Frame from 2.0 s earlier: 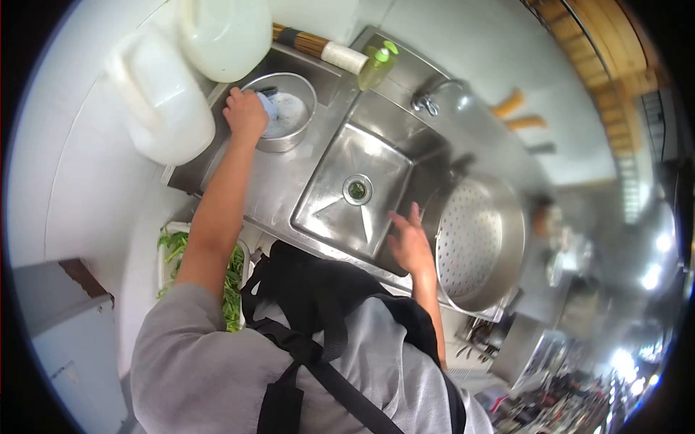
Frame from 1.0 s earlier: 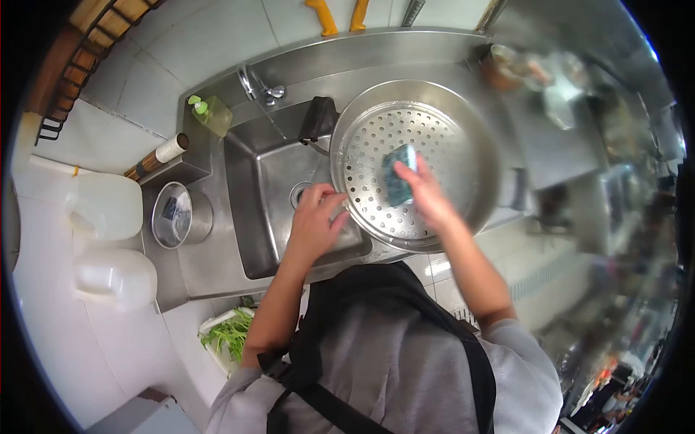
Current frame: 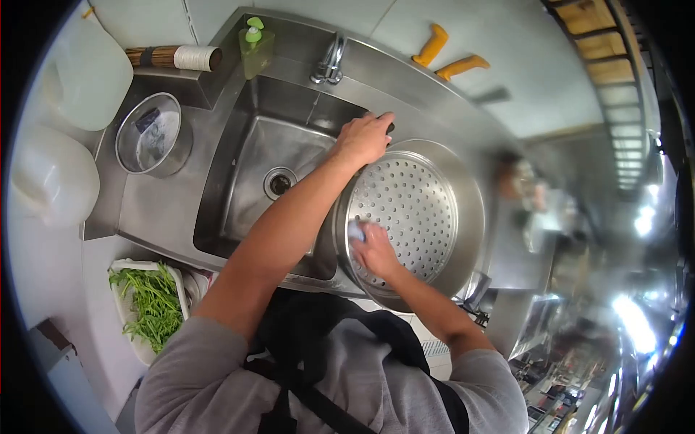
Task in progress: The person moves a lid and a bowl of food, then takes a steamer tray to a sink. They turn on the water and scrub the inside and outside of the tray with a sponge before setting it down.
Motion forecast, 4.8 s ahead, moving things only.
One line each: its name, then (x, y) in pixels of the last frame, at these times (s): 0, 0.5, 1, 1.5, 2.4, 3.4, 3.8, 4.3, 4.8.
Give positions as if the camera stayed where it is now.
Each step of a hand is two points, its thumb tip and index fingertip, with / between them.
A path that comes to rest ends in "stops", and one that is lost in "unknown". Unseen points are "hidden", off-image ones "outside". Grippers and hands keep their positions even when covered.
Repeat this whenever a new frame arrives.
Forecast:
perforated steel steamer tray: (410, 220) (415, 221) (419, 230) stops
blue sponge: (356, 231) (355, 217) (454, 197) (396, 165) (420, 288) (390, 276) (371, 182) (410, 178) (426, 183)
left hand: (390, 137)/(388, 112) (386, 143)/(381, 118) (381, 162)/(379, 138) (379, 162)/(377, 138) (380, 167)/(375, 142) stops
right hand: (357, 244)/(351, 233) (352, 224)/(353, 219) (446, 198)/(448, 200) (393, 173)/(395, 172) (427, 272)/(427, 273) (394, 287)/(390, 282) (369, 191)/(378, 182) (403, 192)/(404, 174) (413, 199)/(417, 182)

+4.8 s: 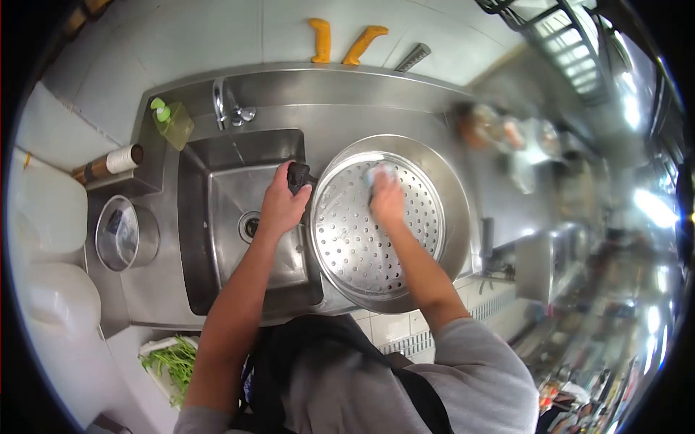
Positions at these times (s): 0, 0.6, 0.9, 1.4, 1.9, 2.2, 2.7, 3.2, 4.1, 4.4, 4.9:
perforated steel steamer tray: (386, 224) (385, 219) (391, 221) (394, 223) (397, 218) (398, 218) (401, 218) (384, 221) (372, 225) (377, 226) (389, 232)
blue sponge: (379, 175) (333, 225) (330, 213) (360, 220) (402, 185) (386, 219) (375, 173) (415, 175) (419, 261) (418, 236) (421, 269)
left hand: (308, 184)/(293, 162) (310, 187)/(295, 164) (311, 186)/(297, 163) (311, 187)/(298, 164) (318, 188)/(304, 164) (320, 187)/(305, 163) (319, 188)/(304, 164) (317, 190)/(299, 170) (317, 186)/(301, 164) (319, 179)/(303, 158) (322, 180)/(306, 157)
right hand: (372, 196)/(370, 178) (345, 224)/(341, 207) (338, 222)/(334, 204) (369, 235)/(364, 214) (391, 199)/(392, 187) (387, 221)/(385, 210) (368, 190)/(366, 171) (414, 175)/(417, 165) (416, 261)/(412, 253) (422, 245)/(414, 228) (433, 268)/(417, 260)

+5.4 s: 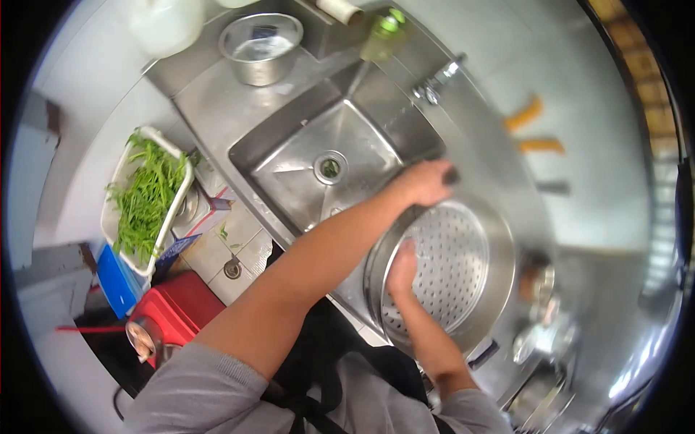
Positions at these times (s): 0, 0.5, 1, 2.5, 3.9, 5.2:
perforated steel steamer tray: (445, 271) (443, 267) (460, 276) (463, 284) (466, 244) (453, 252)
blue sponge: (412, 304) (407, 275) (401, 243) (469, 218) (435, 300) (406, 272)
left hand: (448, 189)/(450, 164) (447, 188)/(447, 163) (450, 195)/(450, 169) (447, 197)/(450, 174) (412, 207)/(422, 180) (410, 206)/(413, 186)
right hand: (395, 252)/(399, 243) (396, 258)/(401, 247) (396, 249)/(399, 236) (464, 227)/(467, 223) (438, 315)/(431, 296) (416, 251)/(412, 233)

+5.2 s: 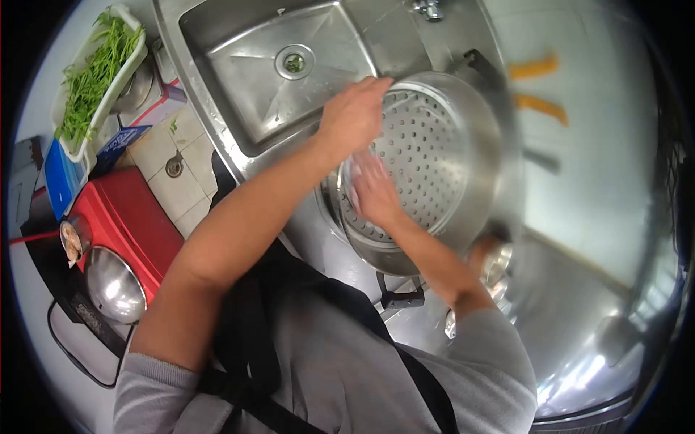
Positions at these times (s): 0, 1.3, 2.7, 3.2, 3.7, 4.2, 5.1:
perforated steel steamer tray: (418, 168) (413, 172) (405, 212) (418, 211) (425, 212) (404, 215) (429, 195)
blue sponge: (354, 184) (411, 106) (319, 167) (334, 153) (393, 126) (379, 142) (327, 147)
left hand: (376, 97)/(387, 76) (381, 114)/(389, 92) (460, 105)/(466, 88) (457, 101)/(463, 85) (455, 102)/(462, 87) (343, 127)/(356, 107) (438, 80)/(464, 55)
right hand: (372, 162)/(372, 140) (398, 123)/(413, 109) (315, 185)/(317, 170) (328, 157)/(333, 152) (391, 129)/(403, 125) (364, 146)/(379, 138) (316, 158)/(325, 143)

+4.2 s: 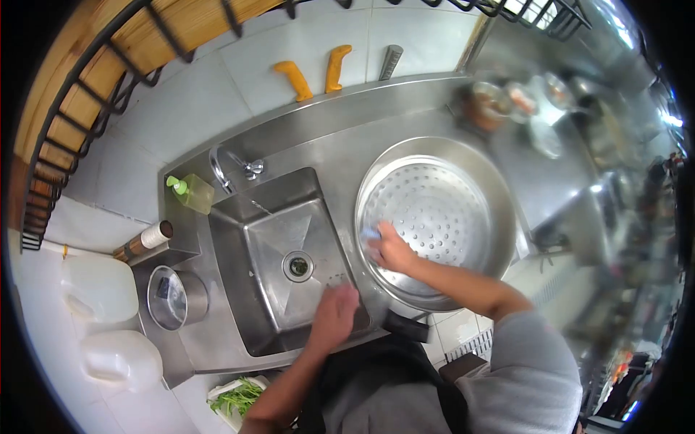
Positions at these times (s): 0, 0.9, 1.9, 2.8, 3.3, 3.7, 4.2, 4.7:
perforated steel steamer tray: (432, 222) (411, 231) (402, 230) (415, 230) (410, 235) (417, 231) (412, 223) (398, 208)
blue sponge: (371, 238) (369, 284) (366, 194) (375, 178) (357, 276) (357, 205) (407, 161) (385, 276)
left hand: (356, 287)/(343, 269) (322, 212)/(298, 187) (335, 259)/(301, 233) (360, 279)/(336, 247) (313, 215)/(291, 199) (330, 265)/(328, 261) (341, 279)/(337, 281) (280, 187)/(274, 186)
right hand: (374, 249)/(368, 237) (376, 292)/(367, 285) (357, 209)/(358, 200) (364, 189)/(369, 178) (363, 283)/(357, 276) (357, 214)/(358, 202) (397, 160)/(405, 159) (398, 283)/(385, 282)

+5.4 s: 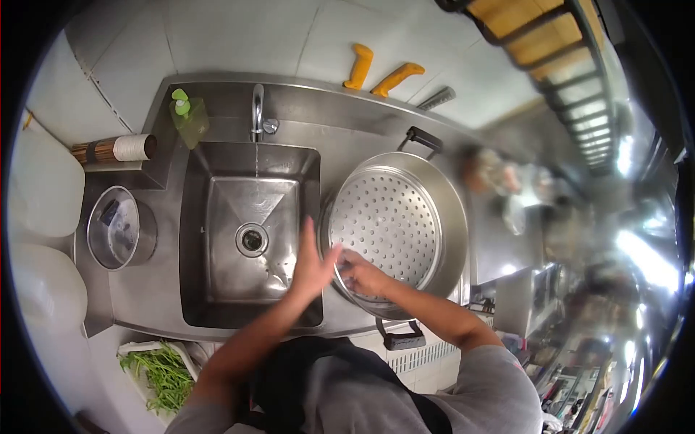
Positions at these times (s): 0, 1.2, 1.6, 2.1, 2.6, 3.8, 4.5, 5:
perforated steel steamer tray: (393, 233) (426, 243) (427, 244) (427, 243) (427, 244) (418, 238) (429, 231) (433, 237)
blue sponge: (344, 267) (351, 261) (351, 243) (384, 294) (410, 184) (373, 278) (359, 214) (377, 182)
left hand: (335, 239)/(308, 210) (348, 223)/(338, 189) (348, 224)/(338, 191) (350, 226)/(337, 192) (350, 227)/(336, 191) (359, 222)/(346, 206) (361, 226)/(349, 216) (362, 243)/(351, 235)
right hand: (346, 281)/(339, 277) (361, 269)/(358, 266) (357, 244)/(356, 238) (395, 300)/(385, 300) (407, 193)/(407, 182) (371, 260)/(365, 262) (367, 212)/(369, 201) (366, 189)/(370, 179)

